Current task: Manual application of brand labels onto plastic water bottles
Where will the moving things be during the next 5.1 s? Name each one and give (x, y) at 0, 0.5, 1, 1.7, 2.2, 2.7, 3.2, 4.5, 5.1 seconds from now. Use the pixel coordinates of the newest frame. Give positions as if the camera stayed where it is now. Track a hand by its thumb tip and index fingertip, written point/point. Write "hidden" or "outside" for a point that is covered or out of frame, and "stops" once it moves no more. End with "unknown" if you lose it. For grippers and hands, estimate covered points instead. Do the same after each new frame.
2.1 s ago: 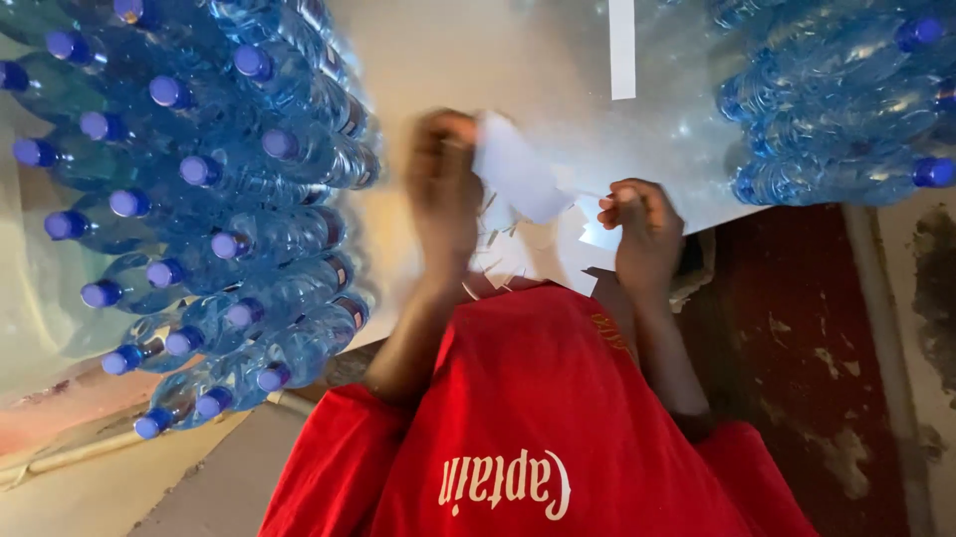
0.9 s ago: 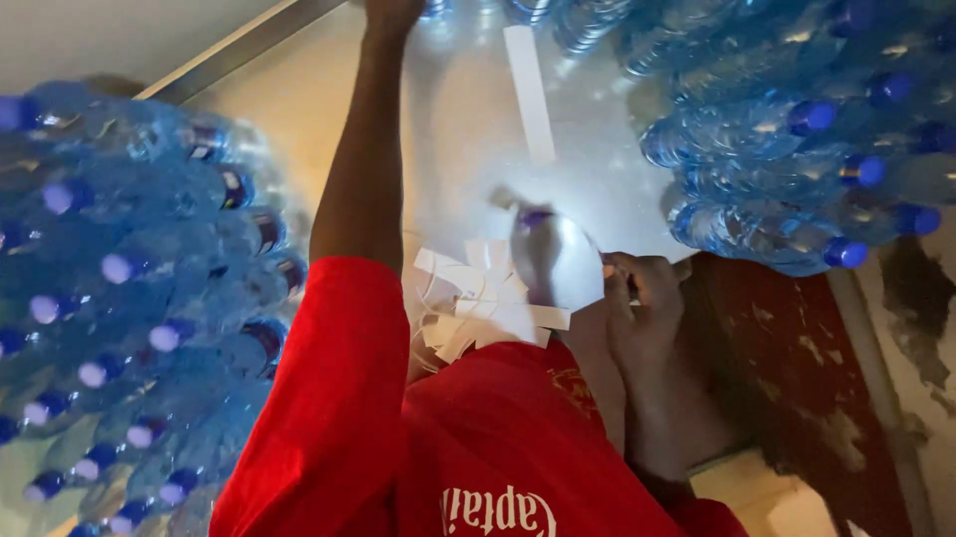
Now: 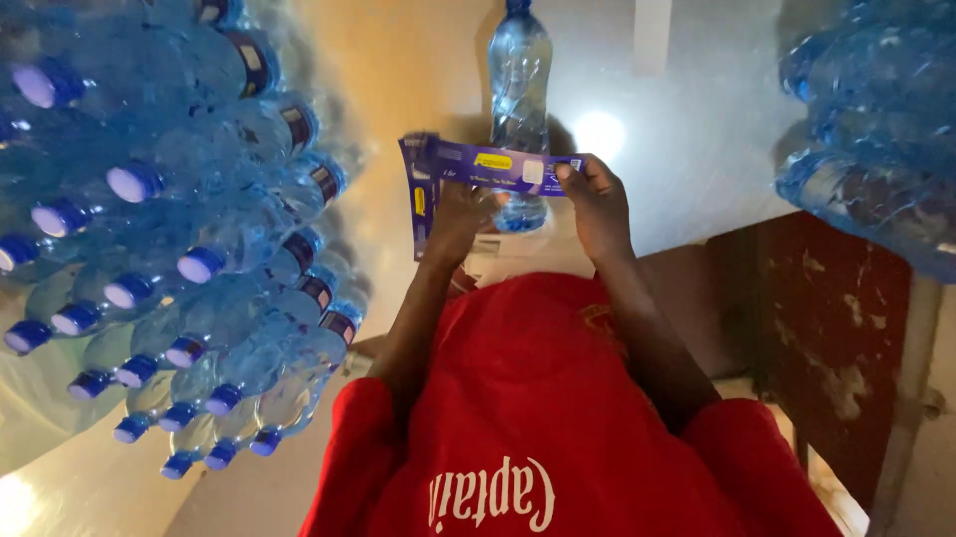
blue plastic water bottle: (518, 107) (523, 121) (523, 121) (526, 134) (503, 137) (505, 128) (525, 199) (288, 256) (295, 263)
purple brand label: (500, 166) (513, 190) (521, 186) (512, 185) (500, 188) (492, 181) (513, 263) hidden hidden
left hand: (500, 183)/(474, 160) (483, 176)/(479, 186) (492, 175)/(484, 176) (486, 173)/(486, 174) (478, 171)/(484, 168) (464, 170)/(460, 160) (466, 241)/(470, 211) (341, 255)/(304, 256) (401, 263)/(363, 243)
right hand: (559, 167)/(553, 169) (576, 179)/(576, 181) (590, 169)/(587, 179) (564, 166)/(561, 161) (529, 168)/(527, 149) (492, 94)/(512, 76) (589, 124)/(487, 103) (339, 265)/(288, 230) (430, 140)/(427, 127)

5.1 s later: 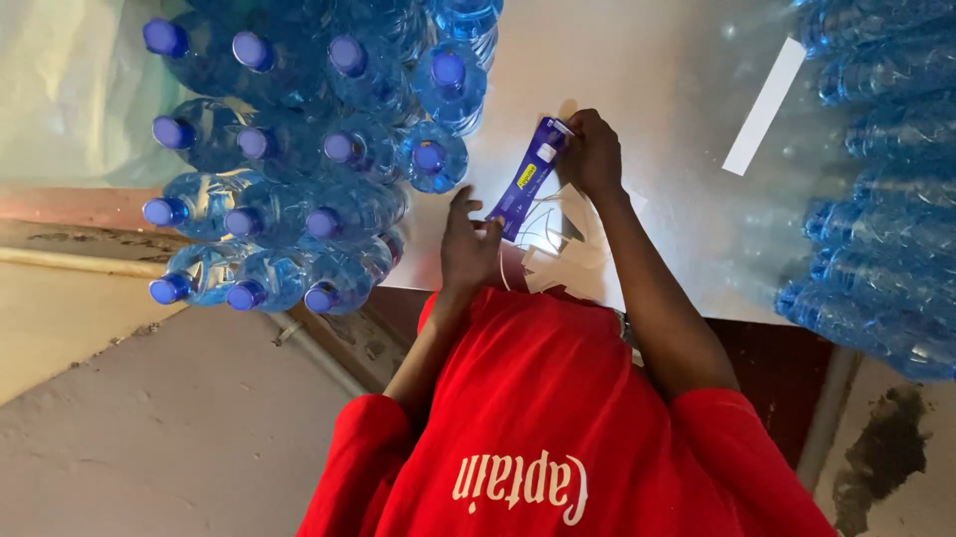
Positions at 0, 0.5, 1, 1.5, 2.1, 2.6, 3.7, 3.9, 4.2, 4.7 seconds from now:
blue plastic water bottle: hidden hidden hidden hidden hidden hidden hidden hidden (898, 45) (874, 63)
purple brand label: (530, 176) (595, 187) (641, 180) (636, 179) (705, 253) (708, 235) (710, 108) (788, 162) (777, 247) (741, 271)
white backing paper strip: hidden hidden hidden (813, 214) (725, 166) (725, 166) hidden hidden hidden hidden
left hand: (498, 219)/(469, 189) (601, 166)/(615, 146) (650, 196)/(646, 159) (579, 156)/(563, 167) (721, 287)/(732, 218) (699, 208)/(710, 203) (731, 215)/(770, 156) (747, 245)/(806, 188) (851, 101)/(853, 24) (830, 78)/(808, 67)
right hand: (563, 140)/(569, 129) (636, 161)/(623, 157) (647, 191)/(641, 188) (860, 261)/(872, 258) (754, 285)/(747, 282) (762, 257)/(736, 254) (719, 248)/(705, 215) (770, 240)/(787, 233) (789, 295)/(793, 297) (817, 307)/(808, 297)

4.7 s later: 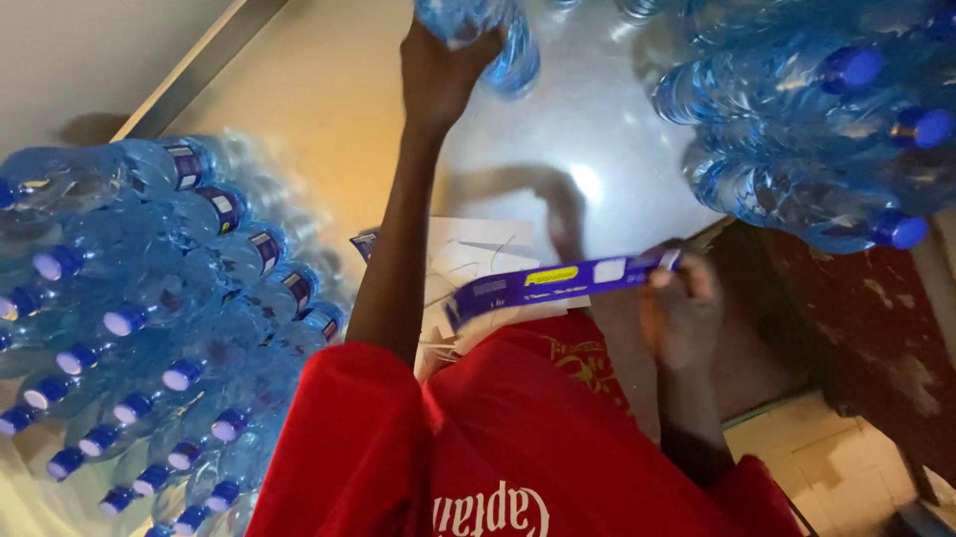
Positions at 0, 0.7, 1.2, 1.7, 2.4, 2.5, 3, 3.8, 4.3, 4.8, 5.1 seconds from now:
blue plastic water bottle: (481, 33) (453, 160) (463, 162) (463, 162) (463, 162) (463, 162) (473, 174) (453, 190) (401, 256) (299, 441) (280, 460)
purple brand label: (556, 280) (493, 239) (475, 245) (487, 249) (489, 234) (490, 235) (485, 237) (464, 236) (443, 290) (388, 392) hidden
left hand: (498, 31)/(476, 34) (488, 251)/(454, 217) (438, 231)/(439, 232) (451, 238)/(450, 239) (457, 222)/(457, 225) (457, 222)/(458, 225) (456, 221)/(460, 228) (439, 229)/(451, 232) (405, 273)/(405, 257) (439, 396)/(344, 359) (407, 395)/(331, 373)
right hand: (646, 270)/(645, 252) (516, 225)/(519, 221) (537, 236)/(535, 248) (548, 230)/(546, 242) (557, 221)/(552, 235) (557, 221)/(553, 234) (529, 217)/(527, 230) (493, 203)/(482, 188) (491, 140)/(406, 151) (428, 313)/(362, 265) (349, 440)/(321, 352)

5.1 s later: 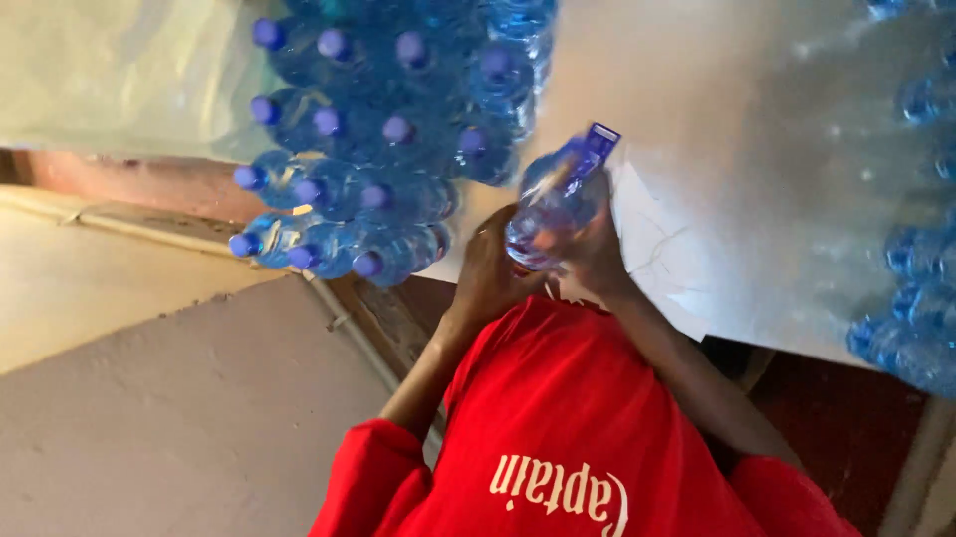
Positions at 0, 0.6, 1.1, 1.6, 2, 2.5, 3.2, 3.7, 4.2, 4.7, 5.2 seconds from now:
blue plastic water bottle: (559, 201) (467, 220) stops
purple brand label: hidden (569, 194) (572, 192) (573, 202) (640, 157) (678, 177) (807, 243) (724, 226) (804, 61) outside (847, 281)
left hand: (559, 274)/(518, 202) (492, 232)/(459, 214) (527, 272)/(516, 265) (625, 129)/(630, 132) (640, 125)/(633, 117) (697, 171)/(686, 154) (735, 258)/(742, 211) (773, 245)/(773, 239) (708, 69)/(693, 52) (839, 266)/(873, 208) outside
right hand: (536, 255)/(566, 173) (557, 170)/(555, 158) (611, 146)/(613, 143) (648, 145)/(642, 146) (681, 158)/(676, 154) (696, 180)/(683, 185) (816, 299)/(818, 288) (833, 281)/(793, 267) (667, 304)/(677, 299) outside outside

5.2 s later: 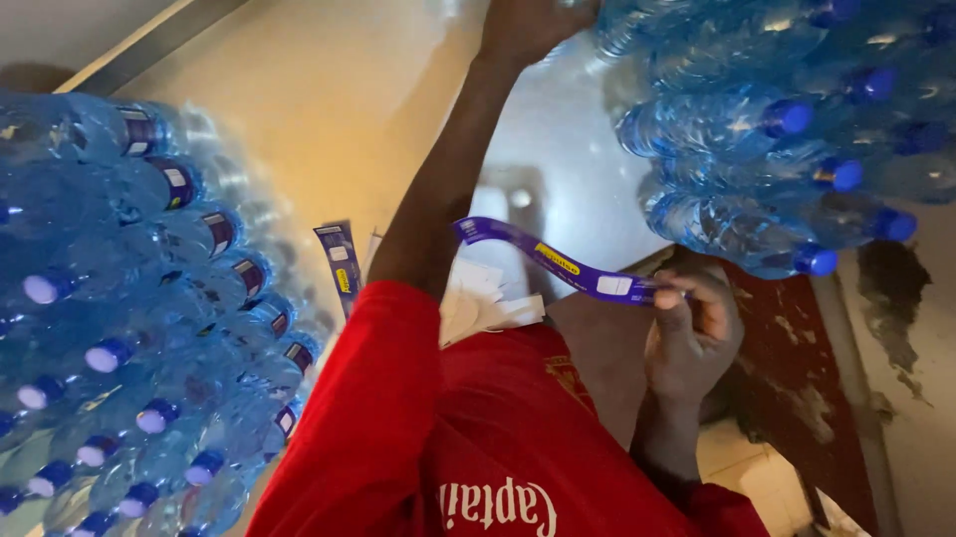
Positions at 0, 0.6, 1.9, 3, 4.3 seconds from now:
blue plastic water bottle: (568, 22) (473, 191) (480, 212) (452, 216) (459, 266)
purple brand label: (560, 263) (457, 218) (477, 257) (447, 267) (426, 362)
left hand: (598, 24)/outside (488, 237)/(465, 206) (453, 256)/(443, 244) (435, 260)/(435, 260) (465, 378)/(422, 283)
right hand: (664, 292)/(666, 278) (525, 216)/(519, 218) (533, 241)/(527, 253) (476, 292)/(476, 252) (474, 322)/(424, 252)

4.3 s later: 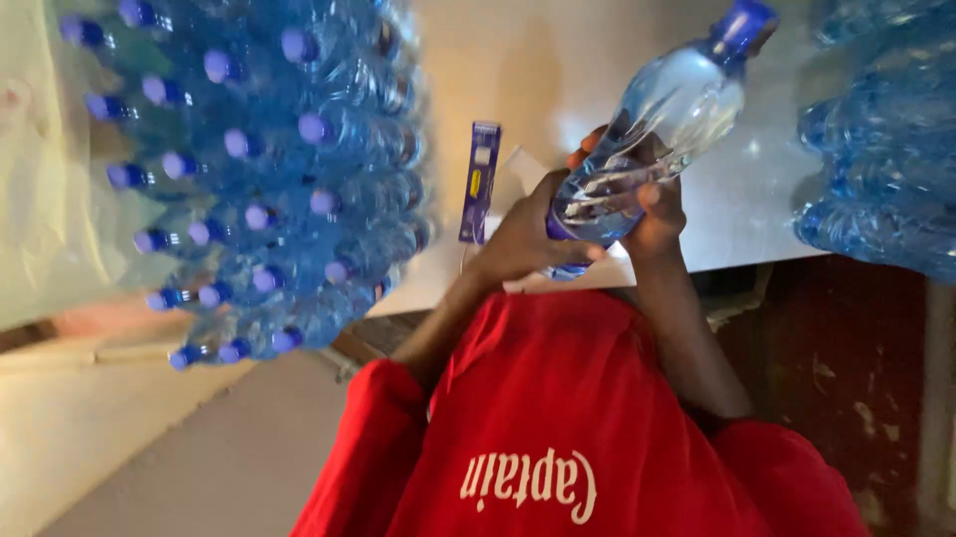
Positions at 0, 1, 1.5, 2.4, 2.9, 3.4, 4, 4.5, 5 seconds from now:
blue plastic water bottle: (654, 142) (376, 305) (379, 297) stops
purple brand label: hidden (480, 184) (467, 185) (514, 172) (537, 151) (731, 180) (636, 236) (554, 160) (626, 109)
white backing paper strip: hidden hidden hidden hidden (697, 118) (631, 117) stops
left hand: (612, 258)/(587, 169) (418, 284)/(364, 293) (487, 303)/(463, 290) (504, 160)/(494, 150) (491, 141)/(482, 153) (629, 226)/(623, 165) (674, 219)/(671, 213) (482, 125)/(492, 124) (664, 218)/(646, 175)
right hand: (652, 197)/(610, 132) (486, 132)/(498, 118) (484, 131)/(473, 125) (549, 169)/(550, 169) (722, 162)/(733, 182) (739, 233)/(737, 223) (697, 226)/(677, 220) (712, 207)/(699, 200) (671, 231)/(668, 197)

